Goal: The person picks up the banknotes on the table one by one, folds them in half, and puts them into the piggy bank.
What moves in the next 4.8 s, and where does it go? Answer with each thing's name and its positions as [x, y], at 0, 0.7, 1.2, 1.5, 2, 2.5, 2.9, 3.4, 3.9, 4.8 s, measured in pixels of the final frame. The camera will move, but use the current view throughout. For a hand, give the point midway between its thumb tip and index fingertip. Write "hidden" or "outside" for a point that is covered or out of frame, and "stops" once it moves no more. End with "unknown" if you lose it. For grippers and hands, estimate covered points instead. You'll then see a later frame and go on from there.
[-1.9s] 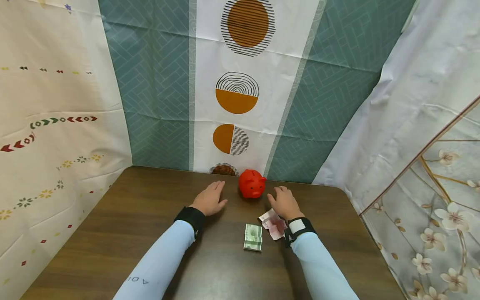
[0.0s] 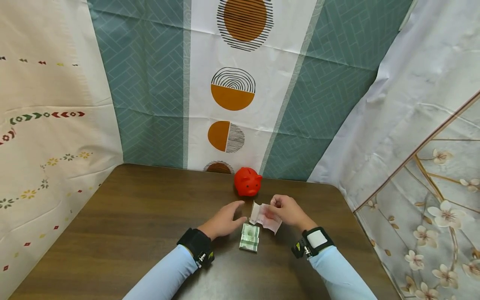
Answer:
pink 100-yuan banknote: [265, 217] [247, 200] [245, 195] [248, 198] [248, 203] [250, 200] [249, 210] [250, 205] [250, 207] [250, 202]
left hand: [243, 212] [231, 203] [218, 195] [219, 198] [219, 202] [219, 202] [218, 205] [219, 200] stops
right hand: [267, 210] [250, 198] [261, 196] [267, 198] [269, 203] [275, 208] [277, 209] [276, 208] [276, 208] [278, 203]

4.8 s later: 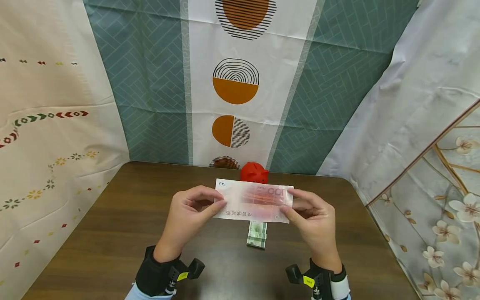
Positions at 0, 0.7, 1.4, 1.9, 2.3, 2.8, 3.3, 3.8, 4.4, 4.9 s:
pink 100-yuan banknote: [253, 201] [254, 202] [255, 202] [256, 200] [256, 200] [251, 217] [251, 229] [258, 216] [256, 210] [254, 210]
left hand: [221, 200] [222, 200] [217, 199] [220, 195] [218, 196] [227, 199] [236, 207] [233, 202] [239, 208] [238, 209]
right hand: [284, 201] [284, 206] [292, 207] [290, 198] [287, 203] [279, 209] [265, 222] [273, 204] [272, 201] [268, 207]

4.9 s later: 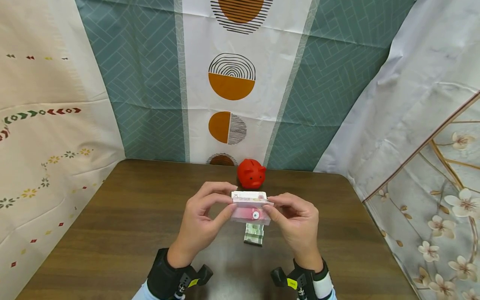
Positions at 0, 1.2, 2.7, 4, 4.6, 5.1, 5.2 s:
pink 100-yuan banknote: [251, 208] [248, 221] stops
right hand: [265, 204] [255, 210] [254, 212] [262, 207] [261, 207] [256, 212] [254, 213]

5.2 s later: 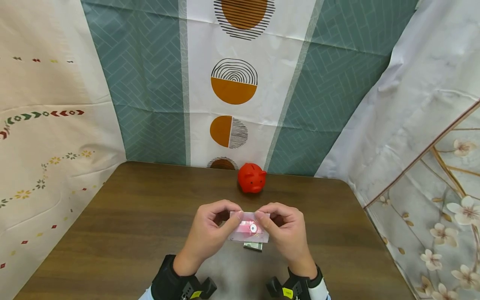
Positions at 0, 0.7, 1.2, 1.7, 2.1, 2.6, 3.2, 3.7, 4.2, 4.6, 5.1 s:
pink 100-yuan banknote: [249, 227] [248, 230] [248, 228] [248, 209] [245, 210] [246, 225] [245, 229] [247, 231] [246, 228] stops
right hand: [255, 216] [248, 221] [250, 218] [247, 214] [246, 211] [248, 216] [245, 218] [248, 217] [255, 215] stops

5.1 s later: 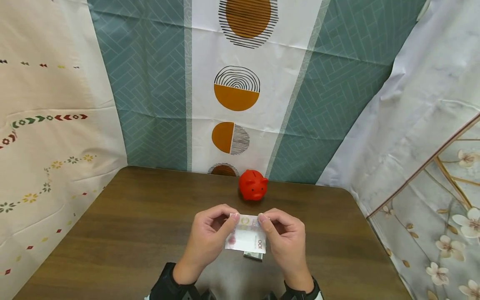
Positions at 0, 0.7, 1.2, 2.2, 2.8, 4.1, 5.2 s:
right hand: [258, 221] [250, 224] [248, 224] [254, 221] [257, 214] [249, 220] [250, 220]

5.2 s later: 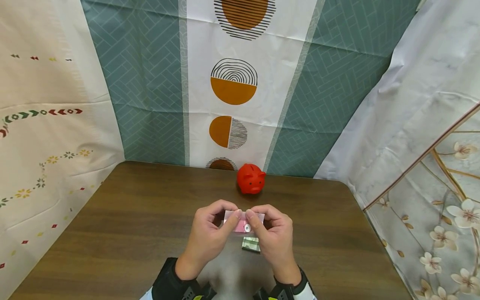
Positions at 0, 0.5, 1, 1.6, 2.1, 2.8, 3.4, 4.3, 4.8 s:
pink 100-yuan banknote: [244, 223] [244, 221] [243, 219] [251, 201] [246, 206] [247, 222] [245, 222] [246, 219] [248, 209]
left hand: [238, 213] [234, 209] [230, 205] [233, 205] [233, 210] [241, 222] [238, 219] [232, 215] [248, 223]
right hand: [247, 214] [252, 211] [256, 207] [262, 204] [253, 212] [245, 222] [248, 221] [258, 218] [248, 211]

